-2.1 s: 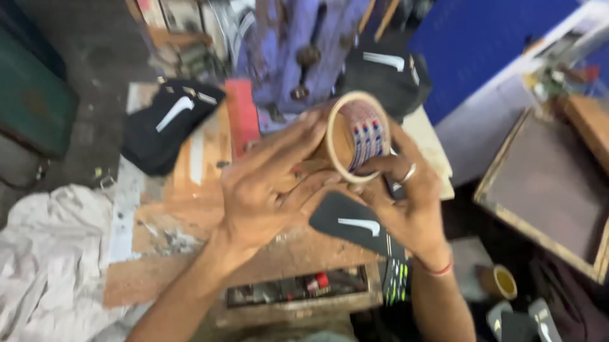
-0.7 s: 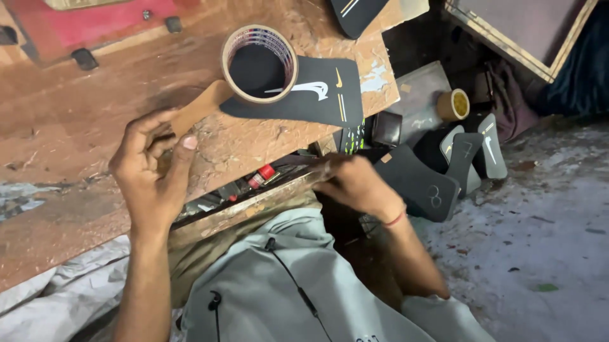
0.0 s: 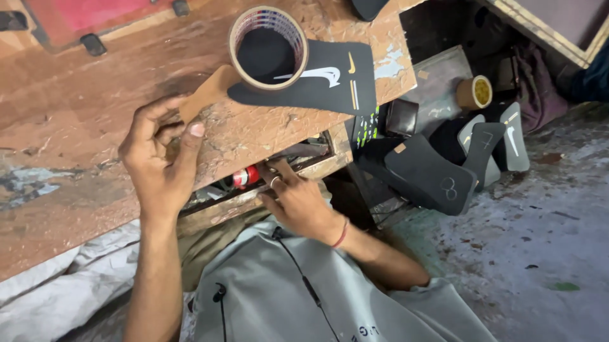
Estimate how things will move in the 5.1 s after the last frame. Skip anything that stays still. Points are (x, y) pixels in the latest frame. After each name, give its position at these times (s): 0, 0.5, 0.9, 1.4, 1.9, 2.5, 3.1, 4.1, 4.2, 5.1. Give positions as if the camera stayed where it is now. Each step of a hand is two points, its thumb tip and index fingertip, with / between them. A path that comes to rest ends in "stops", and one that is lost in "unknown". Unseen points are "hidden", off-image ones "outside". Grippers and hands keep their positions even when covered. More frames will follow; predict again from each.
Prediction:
wooden tool drawer: (262, 181) (262, 181) (262, 181) (262, 181) (263, 181) (261, 196) (233, 224) stops
dark flat tool with orange tip: hidden hidden (267, 179) (218, 187) (225, 229) stops
small metal blade: hidden hidden hidden hidden hidden hidden hidden hidden (292, 163) (200, 108)
brown tape strip: (205, 95) (206, 96) (202, 99) (201, 98) (203, 96) (200, 91) hidden (219, 96) (218, 97) (214, 100)
left hand: (198, 124)/(177, 101) (199, 126)/(179, 106) (197, 126)/(177, 108) (194, 126)/(176, 108) (195, 126)/(175, 107) (191, 120)/(171, 102) (186, 129)/(177, 109) (209, 123)/(193, 98) (207, 125)/(191, 100) (193, 109)/(184, 104)
right hand: (262, 196)/(263, 166) (306, 156)/(310, 143) (282, 192)/(278, 187) (248, 207)/(231, 186) (283, 208)/(274, 182) (299, 212)/(281, 196) (291, 160)/(283, 133) (307, 165)/(308, 157) (303, 170)/(302, 158) (229, 108)/(233, 100)

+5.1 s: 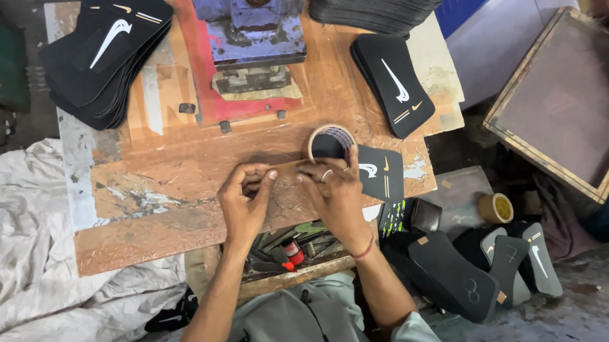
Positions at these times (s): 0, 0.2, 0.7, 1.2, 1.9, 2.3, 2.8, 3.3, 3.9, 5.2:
brown packing tape roll: (331, 146) (330, 149) (329, 148) (328, 150) (329, 145) (352, 181) (348, 185) (311, 189) (350, 157) (324, 147)
small metal blade: (303, 169) hidden hidden hidden (365, 150) stops
brown tape strip: (285, 169) (286, 168) (287, 171) (285, 165) (284, 168) (251, 167) (215, 54) (228, 60) stops
brown tape strip: hidden hidden hidden hidden hidden hidden hidden hidden (291, 180) (281, 163)
left hand: (272, 173)/(266, 169) (273, 173)/(267, 168) (273, 175)/(266, 174) (270, 173)/(264, 173) (267, 172)/(260, 170) (246, 161)/(233, 152) (231, 51)/(153, 2) (307, 189)/(293, 159) (273, 175)/(270, 173) (273, 175)/(261, 169)
right hand: (300, 175)/(304, 170) (295, 182)/(300, 174) (295, 178)/(302, 174) (361, 144)/(371, 149) (300, 168)/(304, 154) (348, 176)/(347, 168) (345, 173)/(344, 171) (304, 186)/(296, 171) (310, 182)/(318, 150) (308, 177)/(314, 172)

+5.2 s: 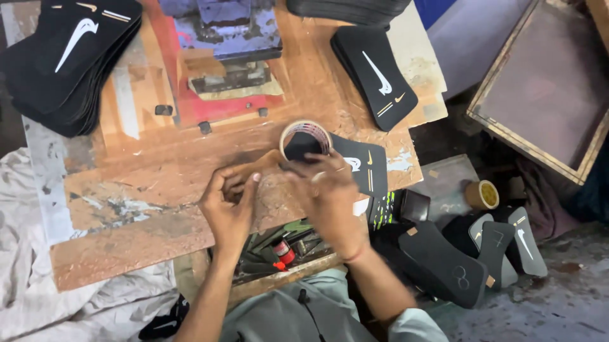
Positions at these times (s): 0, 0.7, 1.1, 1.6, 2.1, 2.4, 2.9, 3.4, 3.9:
brown packing tape roll: (305, 144) (304, 145) (300, 147) (294, 141) (297, 171) (339, 182) (340, 180) (280, 188) (286, 191)
brown tape strip: (265, 163) (265, 163) (262, 165) (259, 163) (267, 168) (228, 171) outside outside outside
left hand: (256, 175)/(243, 170) (251, 174)/(246, 172) (248, 173)/(243, 173) (246, 171)/(240, 170) (251, 171)/(243, 167) (210, 167)/(200, 164) outside (292, 200)/(275, 160) (257, 181)/(257, 174)
right hand: (290, 176)/(296, 171) (270, 169)/(275, 165) (343, 134)/(345, 131) (275, 168)/(275, 139) (285, 164)/(284, 155) (330, 171)/(328, 165) (336, 167)/(332, 167) (288, 177)/(285, 167) (287, 219)/(281, 159)

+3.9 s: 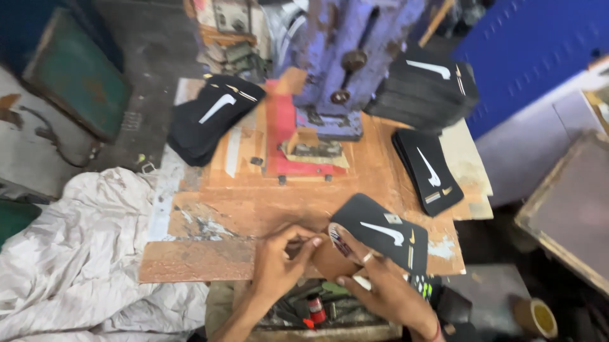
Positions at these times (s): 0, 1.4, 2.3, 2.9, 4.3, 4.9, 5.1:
brown packing tape roll: (338, 255) (361, 209) (362, 205) (359, 205) hidden hidden hidden
brown tape strip: hidden (322, 222) (320, 222) (320, 216) (283, 222) (333, 199) (336, 198)
left hand: (317, 240)/(317, 234) (294, 231)/(288, 227) (298, 232)/(292, 230) (295, 223)/(287, 222) (295, 233)/(281, 232) (331, 201)/(321, 196) (334, 200)/(322, 196)
right hand: (336, 279)/(341, 226) (333, 233)/(341, 229) (343, 214)/(348, 213) (333, 226)/(344, 204) unknown

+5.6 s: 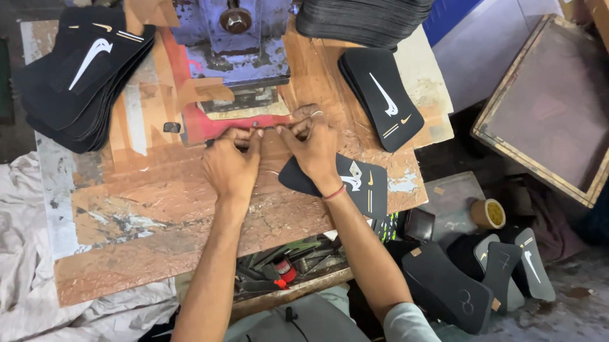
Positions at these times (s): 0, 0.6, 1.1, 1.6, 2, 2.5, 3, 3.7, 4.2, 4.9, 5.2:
brown tape strip: (207, 91) (207, 91) (207, 91) (207, 91) (207, 91) (207, 91) (207, 90) (208, 183) (224, 168) (211, 145) (208, 146)
left hand: (259, 132)/(250, 138) (261, 134)/(245, 144) (271, 164)/(263, 129) (280, 171)/(272, 137) (288, 172)/(283, 138) (241, 199)/(208, 171) (195, 105)/(189, 97) (223, 188)/(206, 173) (224, 185)/(209, 168) (198, 142)/(179, 125) (200, 146)/(181, 134)
right hand: (280, 127)/(296, 122) (281, 130)/(299, 114) (277, 161)/(278, 127) (291, 168)/(289, 140) (360, 175)/(363, 163) (323, 258)/(317, 253) (303, 226)/(303, 203) (219, 199)/(232, 143) (233, 169)/(240, 150) (218, 135)/(226, 127) (217, 139)/(224, 133)

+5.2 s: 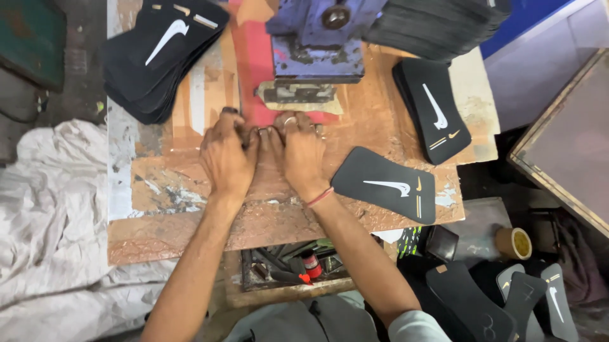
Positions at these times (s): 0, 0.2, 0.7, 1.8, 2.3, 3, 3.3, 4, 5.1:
black fabric panel with white swoosh: (384, 185) (384, 185) (384, 185) (296, 100) (289, 102) (296, 100) stops
black fabric panel with white swoosh: (433, 109) (433, 109) (433, 109) (433, 109) (433, 109) (433, 109) (436, 92) (317, 174) (313, 175)
loose stack of black swoosh panels: (160, 56) (160, 56) (160, 56) (160, 56) (160, 56) (176, 44) (169, 41) (163, 43) (162, 57)
left hand: (255, 135)/(240, 122) (255, 154)/(246, 133) (277, 173)/(254, 138) (235, 89)/(249, 83) (208, 86)/(220, 72) (191, 74)/(153, 40) (186, 68)/(147, 41) (186, 71)/(143, 43) (254, 94)/(248, 74)
right hand: (272, 131)/(278, 126) (275, 157)/(270, 134) (286, 179)/(281, 148) (259, 158)/(264, 113) (265, 169)/(267, 131) (296, 210)/(298, 178) (402, 118)/(442, 94) (304, 194)/(317, 175) (274, 222)/(284, 184)

